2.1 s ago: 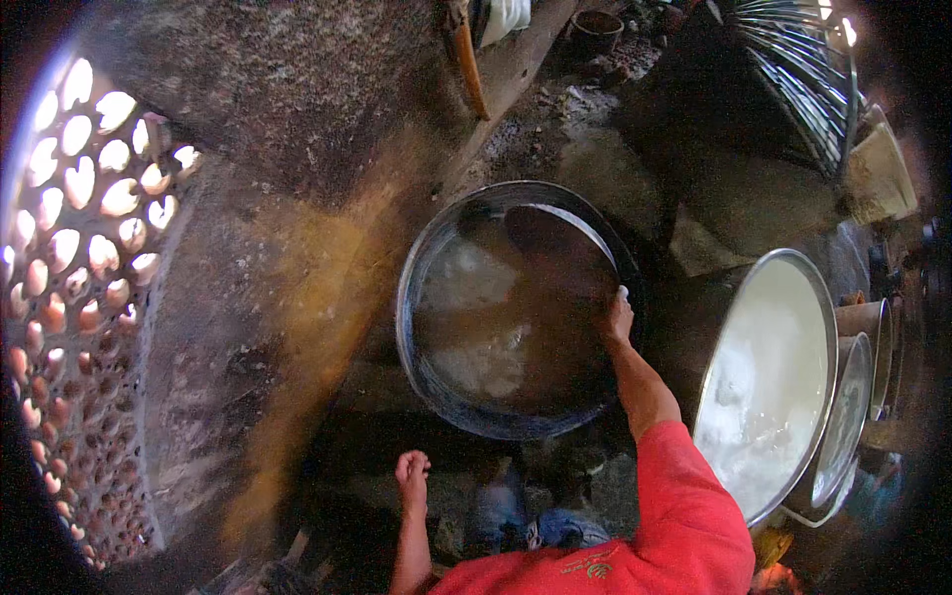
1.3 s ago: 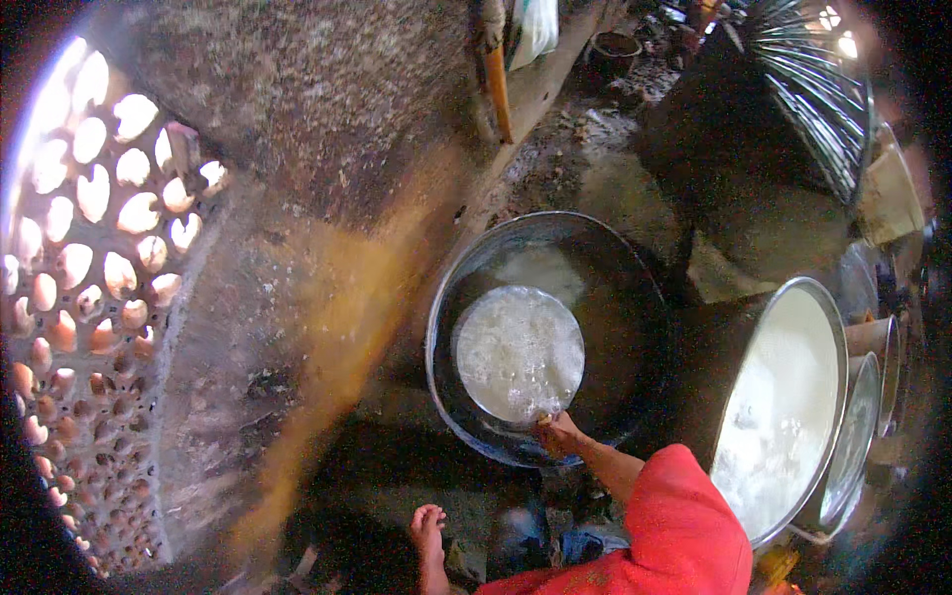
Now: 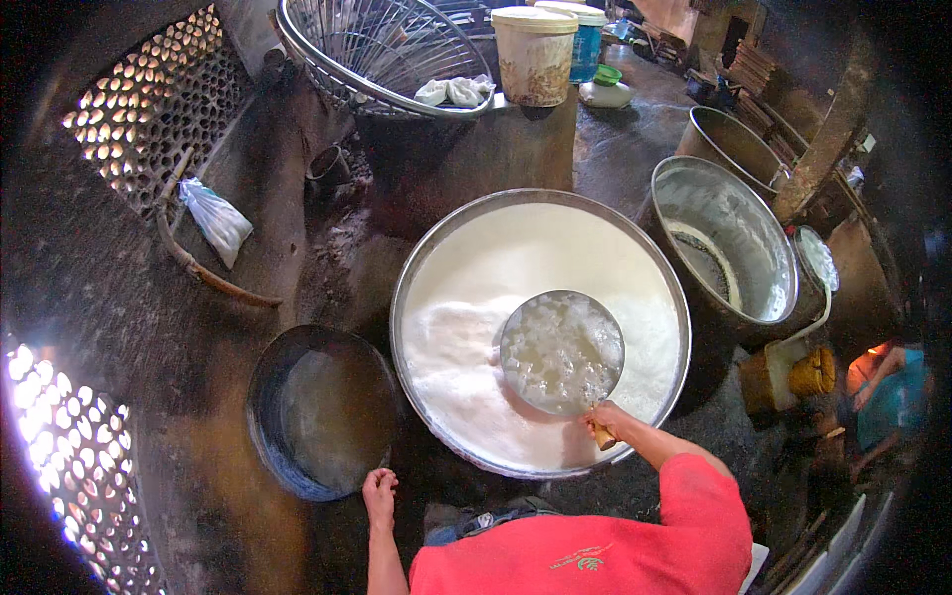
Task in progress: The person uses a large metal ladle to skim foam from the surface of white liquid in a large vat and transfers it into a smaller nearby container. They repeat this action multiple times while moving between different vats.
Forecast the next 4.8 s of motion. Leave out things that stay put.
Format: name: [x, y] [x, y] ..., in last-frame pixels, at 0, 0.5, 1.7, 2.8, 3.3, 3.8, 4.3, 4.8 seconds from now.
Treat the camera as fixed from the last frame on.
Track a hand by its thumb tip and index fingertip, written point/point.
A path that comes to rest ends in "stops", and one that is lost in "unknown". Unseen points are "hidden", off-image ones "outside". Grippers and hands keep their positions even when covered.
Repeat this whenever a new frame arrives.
large metal ladle with wooden handle: [562, 353] [597, 353] [473, 324] [640, 372] [593, 334] [530, 391] [491, 357] [511, 352]
left hand: [390, 476]/[390, 474] [403, 435]/[402, 427] [436, 401]/[425, 400] [416, 400]/[405, 393] [418, 398]/[412, 394] [428, 399]/[423, 398] [437, 403]/[430, 398] [436, 400]/[427, 399]
right hand: [582, 416]/[584, 419] [612, 413]/[613, 414] [528, 332]/[522, 315] [709, 390]/[708, 369] [646, 363]/[651, 344] [585, 425]/[589, 407] [573, 379]/[573, 352] [565, 358]/[568, 347]

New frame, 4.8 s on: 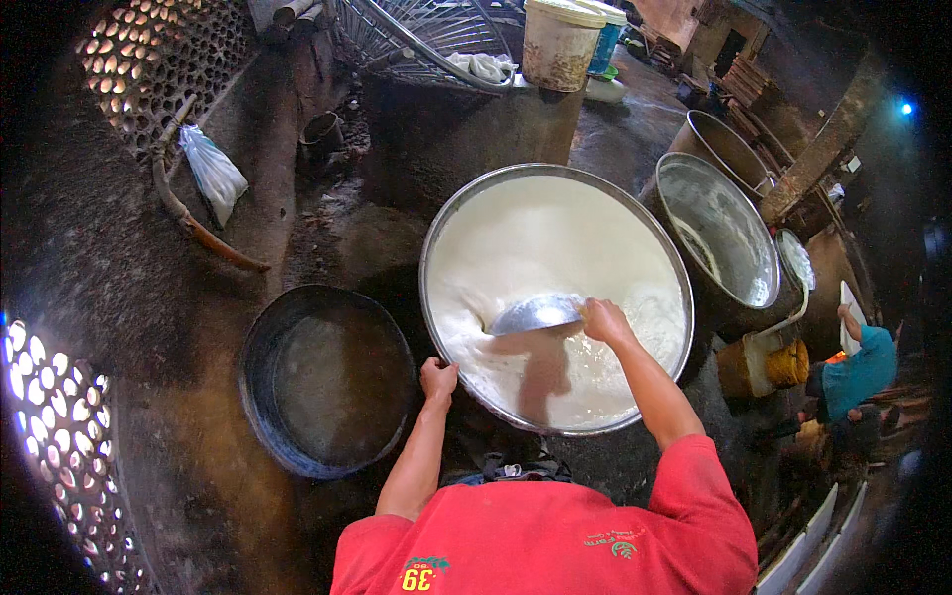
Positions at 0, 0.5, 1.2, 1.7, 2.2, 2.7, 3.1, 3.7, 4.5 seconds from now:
large metal ladle with wooden handle: [535, 314] [606, 366] [615, 291] [557, 346] [526, 353] [522, 292] [575, 344] [648, 322] [556, 341]
left hand: [457, 364]/[446, 363] [442, 364]/[435, 363] [437, 365]/[434, 364] [446, 366]/[438, 366] [455, 365]/[445, 364] [456, 361]/[448, 361] [448, 361]/[440, 360] [435, 365]/[428, 362] [445, 365]/[439, 364]
right hand: [589, 320]/[590, 311] [659, 381]/[656, 363] [662, 324]/[665, 311] [605, 377]/[610, 360] [602, 385]/[600, 365] [577, 298]/[578, 285] [618, 356]/[619, 343] [709, 340]/[707, 320] [605, 372]/[608, 359]

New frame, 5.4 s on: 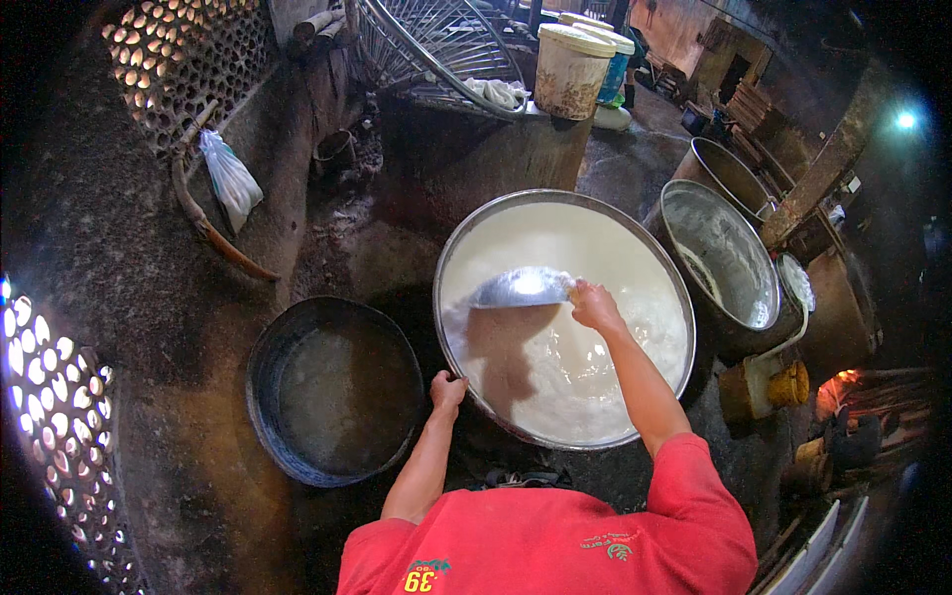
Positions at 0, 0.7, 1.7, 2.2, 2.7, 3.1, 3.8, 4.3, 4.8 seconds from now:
large metal ladle with wooden handle: [521, 289] [596, 378] [592, 335] [540, 381] [521, 298] [535, 327] [611, 393] [642, 304] [569, 354]
right hand: [577, 308]/[580, 293] [639, 389]/[641, 380] [640, 366]/[643, 352] [595, 411]/[597, 395] [592, 326]/[594, 298] [589, 338]/[590, 330] [668, 401]/[667, 391] [681, 344]/[687, 328] [615, 384]/[620, 370]

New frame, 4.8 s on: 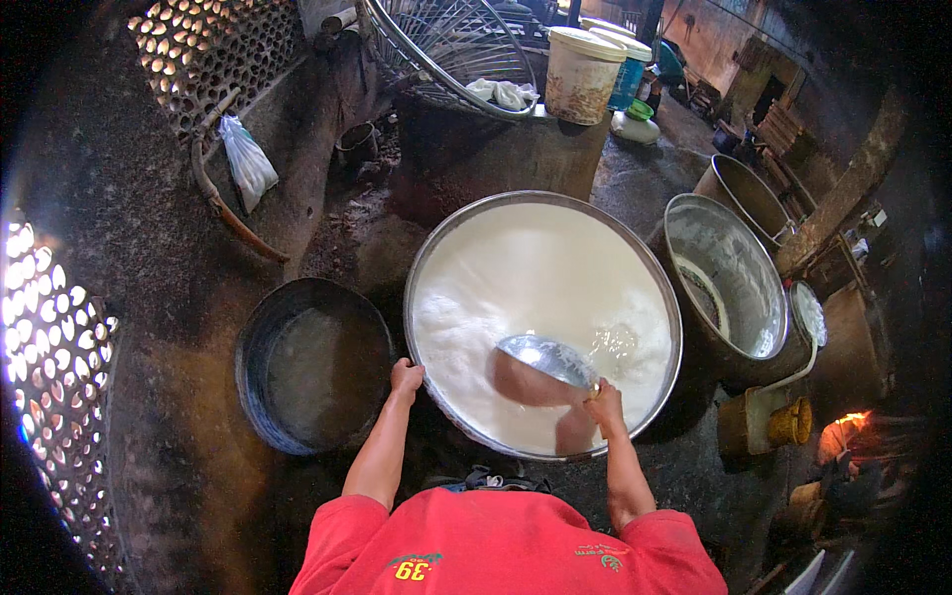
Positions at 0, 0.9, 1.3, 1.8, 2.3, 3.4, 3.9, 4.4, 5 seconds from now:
large metal ladle with wooden handle: [546, 360] [490, 285] [516, 344] [575, 396] [633, 326] [497, 390] [356, 307] [371, 359] [338, 399]
left hand: [422, 367]/[417, 366] [440, 371]/[430, 368] [435, 372]/[427, 368] [425, 366]/[419, 365] [379, 463]/[379, 467] [364, 464]/[365, 461] [317, 460]/[312, 457] [317, 465]/[313, 468] [324, 464]/[322, 469]
right hand: [589, 397]/[597, 383] [549, 323]/[553, 300] [562, 360]/[569, 351] [625, 413]/[631, 405] [680, 373]/[688, 358] [553, 437]/[560, 418] [383, 355]/[394, 347] [403, 375]/[411, 372] [368, 443]/[369, 441]

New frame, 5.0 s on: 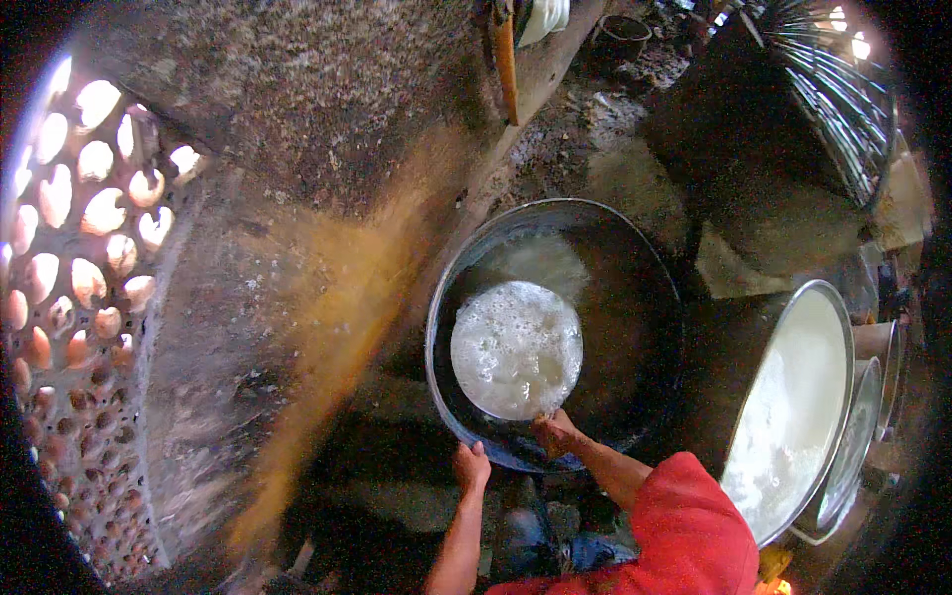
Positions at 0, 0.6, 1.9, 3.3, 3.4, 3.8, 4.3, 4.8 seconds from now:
large metal ladle with wooden handle: [516, 350] [718, 404] [775, 451] [770, 424] [767, 435] [757, 477] [796, 510] [801, 450]
left hand: [481, 443]/[470, 442] [447, 452]/[437, 442] [671, 479]/[666, 464] [699, 443]/[684, 429] [699, 441]/[684, 428] [689, 432]/[679, 422] [676, 423]/[667, 417] [679, 421]/[669, 415]
right hand: [533, 423]/[533, 419] [716, 498]/[719, 493] [752, 500]/[751, 500] [788, 458]/[795, 440] [783, 468]/[789, 449] [771, 503]/[774, 495] [801, 547]/[815, 527] [794, 494]/[801, 485]

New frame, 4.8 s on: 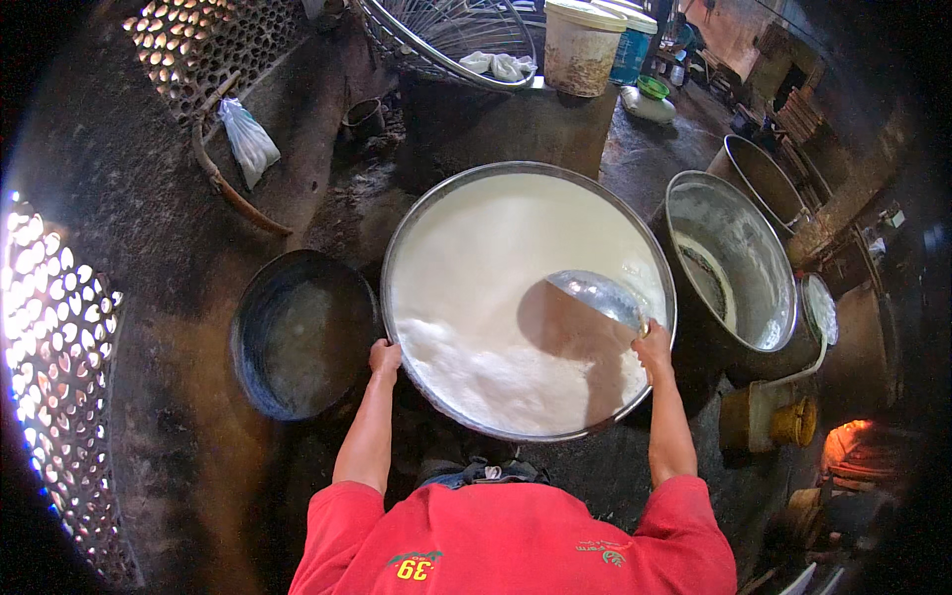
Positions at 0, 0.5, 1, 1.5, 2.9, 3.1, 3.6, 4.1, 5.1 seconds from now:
large metal ladle with wooden handle: [597, 297] [517, 339] [454, 341] [461, 273] [589, 291] [556, 315] [496, 355] [456, 302] [552, 370]
right hand: [639, 341]/[644, 328] [562, 378]/[567, 359] [514, 390]/[526, 360] [514, 286]/[518, 269] [636, 337]/[642, 313] [604, 357]/[613, 330] [542, 395]/[549, 374] [527, 344]/[530, 304] [591, 383]/[599, 374]

